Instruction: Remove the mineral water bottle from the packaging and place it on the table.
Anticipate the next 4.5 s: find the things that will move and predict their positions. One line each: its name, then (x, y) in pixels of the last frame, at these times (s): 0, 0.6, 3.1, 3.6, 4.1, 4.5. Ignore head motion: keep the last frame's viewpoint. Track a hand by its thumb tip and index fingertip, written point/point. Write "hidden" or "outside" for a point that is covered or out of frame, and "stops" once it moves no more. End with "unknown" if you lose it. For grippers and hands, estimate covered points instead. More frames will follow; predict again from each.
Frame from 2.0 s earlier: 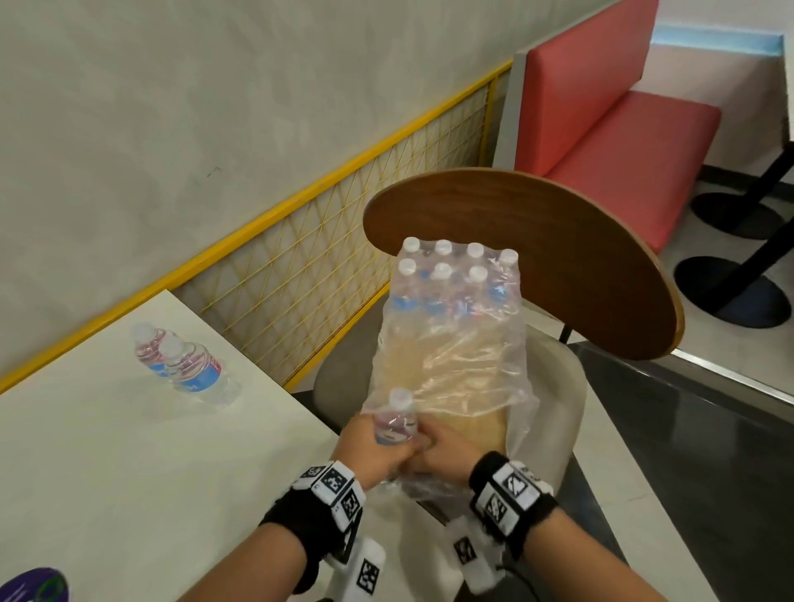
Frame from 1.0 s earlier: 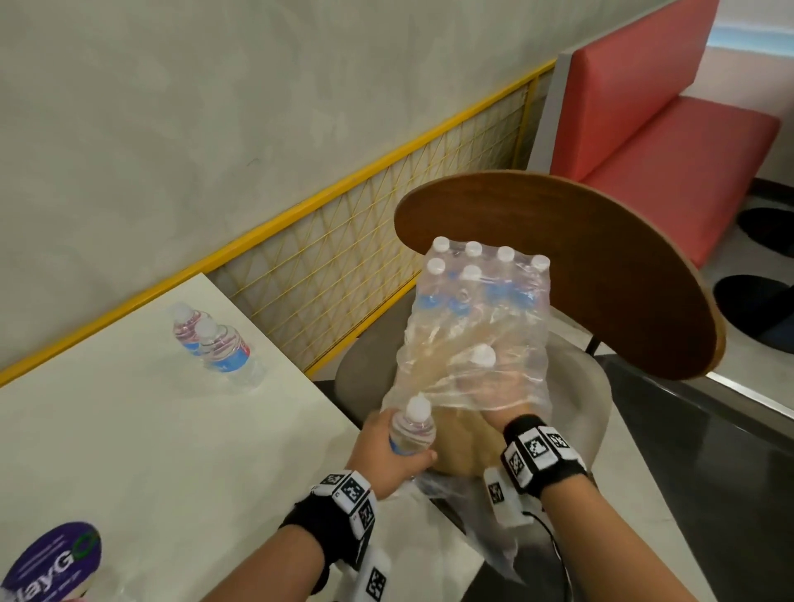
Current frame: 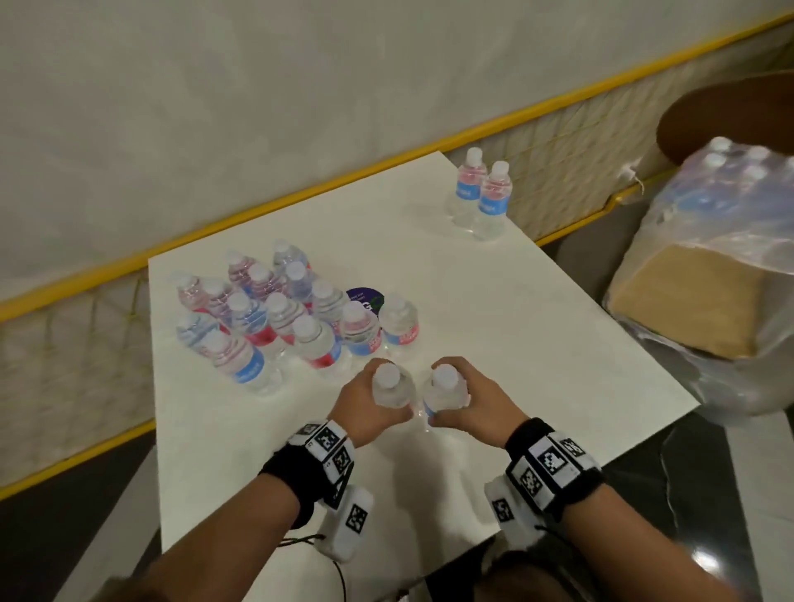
small water bottle: (392, 387) (274, 374) hidden hidden hidden hidden
small water bottle: (443, 391) (330, 385) stops
small water bottle: hidden hidden (681, 250) (666, 273) (659, 280) (617, 311)
small water bottle: (690, 186) (690, 186) (690, 186) (696, 212) (703, 238) (678, 305)
left hand: (417, 413)/(400, 376) (309, 388)/(283, 391) (712, 264)/(708, 219) (692, 282)/(682, 274) (692, 289)/(673, 260) (649, 325)/(640, 299)
right hand: (431, 421)/(436, 373) (351, 386)/(353, 394) (713, 227)/(701, 232) unknown

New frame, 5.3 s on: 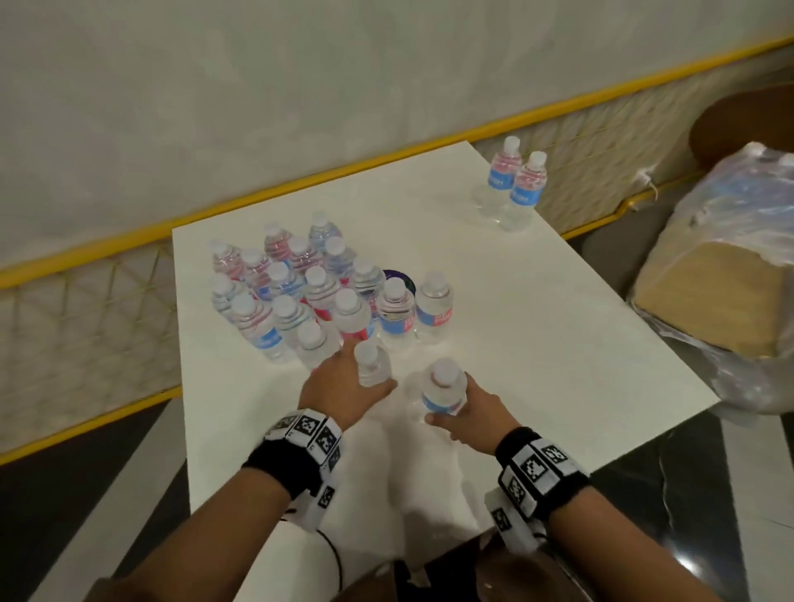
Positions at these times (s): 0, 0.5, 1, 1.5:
small water bottle: (319, 345) (319, 345) (282, 364) (272, 355)
small water bottle: (371, 364) (327, 355) (328, 352) (314, 346)
small water bottle: (443, 389) (372, 351) (372, 350) (354, 354)
left hand: (401, 382)/(371, 349) (339, 379)/(309, 333) (345, 389)/(260, 368) (333, 373)/(255, 359)
right hand: (424, 417)/(442, 374) (370, 378)/(385, 356) (386, 347)/(392, 363) (371, 347)/(370, 366)

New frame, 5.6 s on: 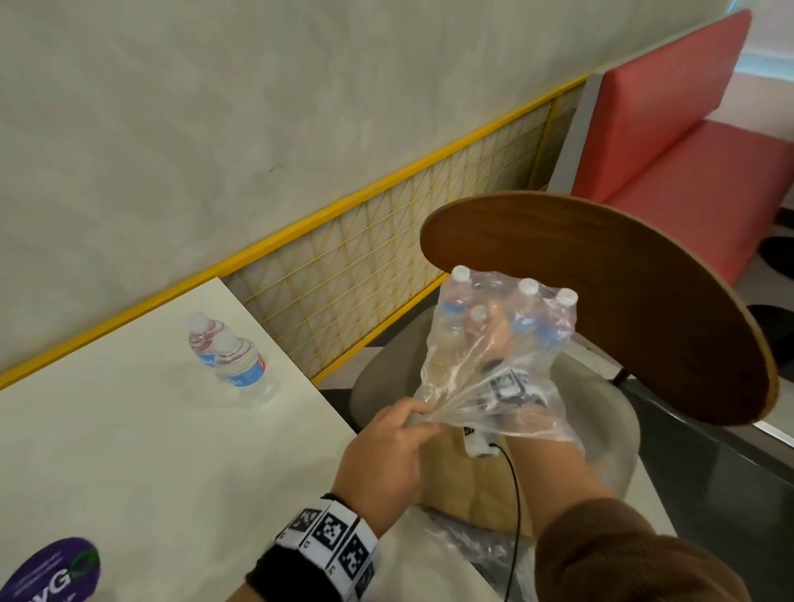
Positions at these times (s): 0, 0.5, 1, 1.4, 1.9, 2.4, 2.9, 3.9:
small water bottle: hidden (440, 466) (435, 469) (411, 459) (330, 570) outside outside outside
small water bottle: (525, 310) (525, 310) (527, 301) (477, 352) (454, 520) outside outside outside
left hand: (416, 441)/(451, 421) (448, 488)/(447, 434) (459, 475)/(446, 439) (437, 482)/(420, 433) (372, 583)/(350, 539) outside outside outside

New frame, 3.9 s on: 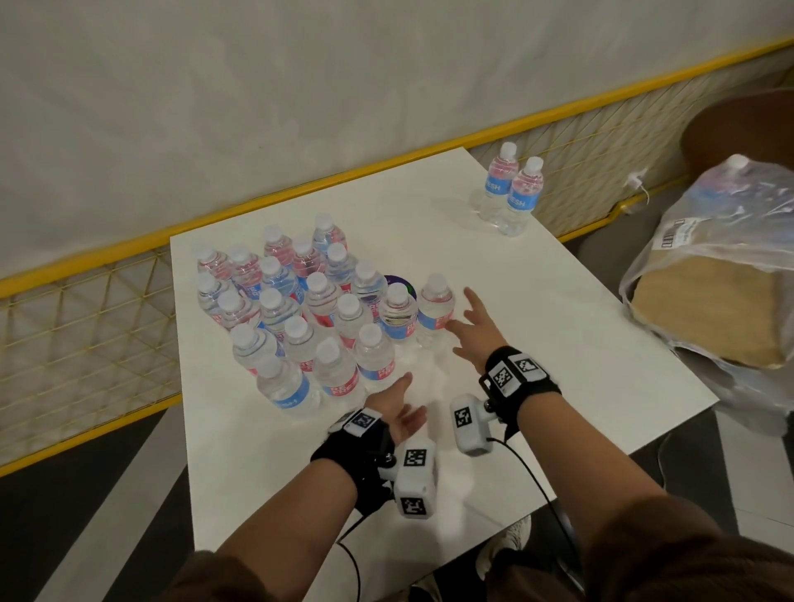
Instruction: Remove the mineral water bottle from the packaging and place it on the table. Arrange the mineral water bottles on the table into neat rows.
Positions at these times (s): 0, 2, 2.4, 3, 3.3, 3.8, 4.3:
small water bottle: (723, 182) hidden hidden (665, 274) (667, 304) (665, 291) (671, 291)
clear plastic packaging with cardboard base: (712, 276) (734, 252) (735, 255) (740, 265) (743, 265) (746, 257) (749, 241)
left hand: (418, 375)/(411, 396) (709, 253)/(741, 231) (697, 261)/(729, 243) (710, 289)/(724, 249) (698, 293)/(726, 256) (725, 278)/(728, 254) (735, 270)/(724, 256)

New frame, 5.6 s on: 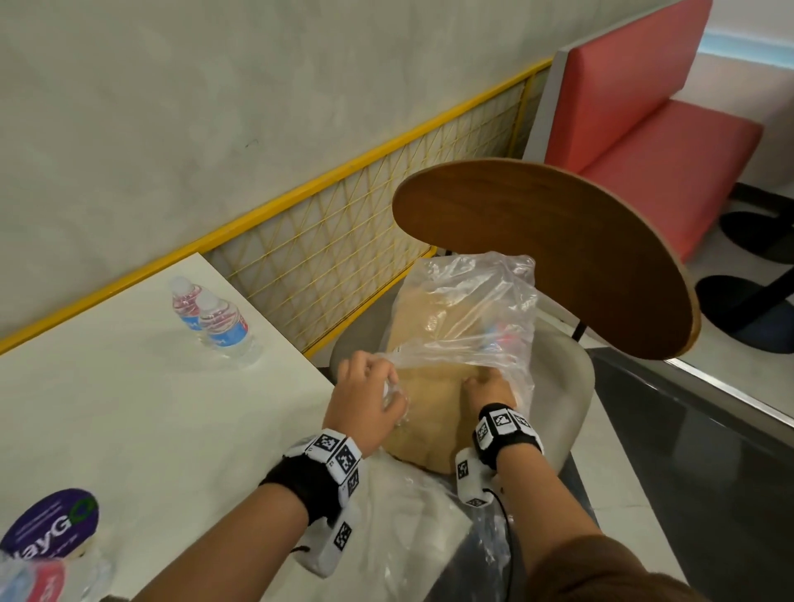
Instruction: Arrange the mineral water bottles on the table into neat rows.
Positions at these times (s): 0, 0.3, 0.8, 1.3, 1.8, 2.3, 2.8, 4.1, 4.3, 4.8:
small water bottle: (391, 397) (389, 389) (404, 406) (432, 406) (391, 429) (350, 437) (271, 453) outside stops
small water bottle: (500, 349) (490, 339) (481, 366) (438, 363) (396, 385) (360, 390) (357, 484) outside outside (242, 501)
small water bottle: hidden hidden hidden hidden hidden hidden outside outside outside (196, 509)
clear plastic packaging with cardboard base: (459, 357) (460, 356) (458, 352) (458, 352) (453, 347) (457, 336) (436, 346) stops
left hand: (401, 392)/(394, 383) (419, 386)/(407, 369) (432, 416)/(428, 393) (456, 408)/(457, 371) (418, 407)/(417, 375) (377, 402)/(382, 366) (305, 438)/(301, 433) outside outside/(1, 566) (194, 473)/(206, 451)
right hand: (465, 376)/(480, 369) (464, 370)/(474, 371) (458, 379)/(456, 377) (464, 359)/(451, 351) (428, 463)/(433, 405) (456, 420)/(455, 387) (360, 518)/(354, 452) outside/(47, 574) outside/(95, 553) (269, 490)/(271, 439)

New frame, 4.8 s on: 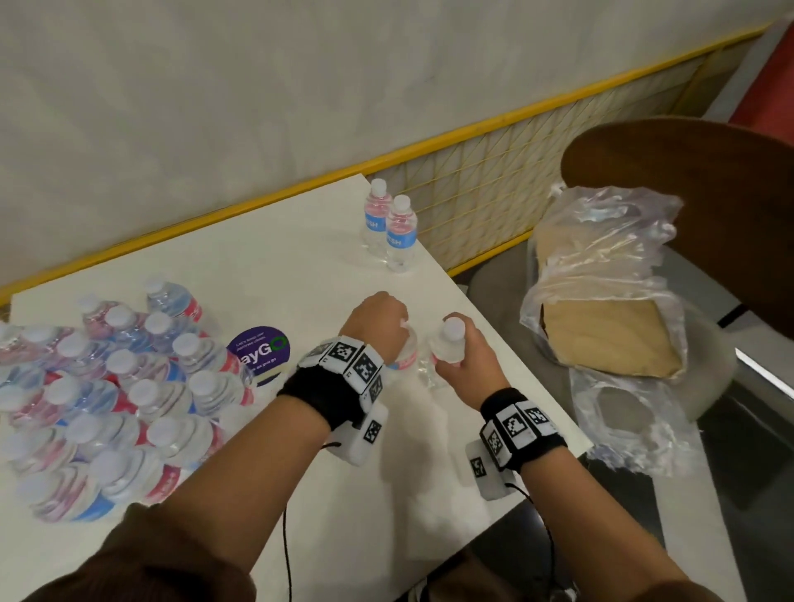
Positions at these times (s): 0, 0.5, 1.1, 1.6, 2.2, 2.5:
small water bottle: (445, 346) (469, 326) (469, 326) (477, 325) (381, 317) (368, 309)
small water bottle: (402, 346) (423, 297) (413, 280) (407, 279) (402, 279) (417, 257)
left hand: (400, 322)/(402, 313) (434, 311)/(412, 273) (438, 309)/(401, 279) (493, 348)/(481, 296) (392, 320)/(384, 292) (376, 312)/(367, 283)
right hand: (437, 359)/(444, 321) (457, 341)/(475, 302) (456, 344)/(489, 300) (458, 241)/(461, 227) (397, 270)/(404, 248) (421, 244)/(425, 226)

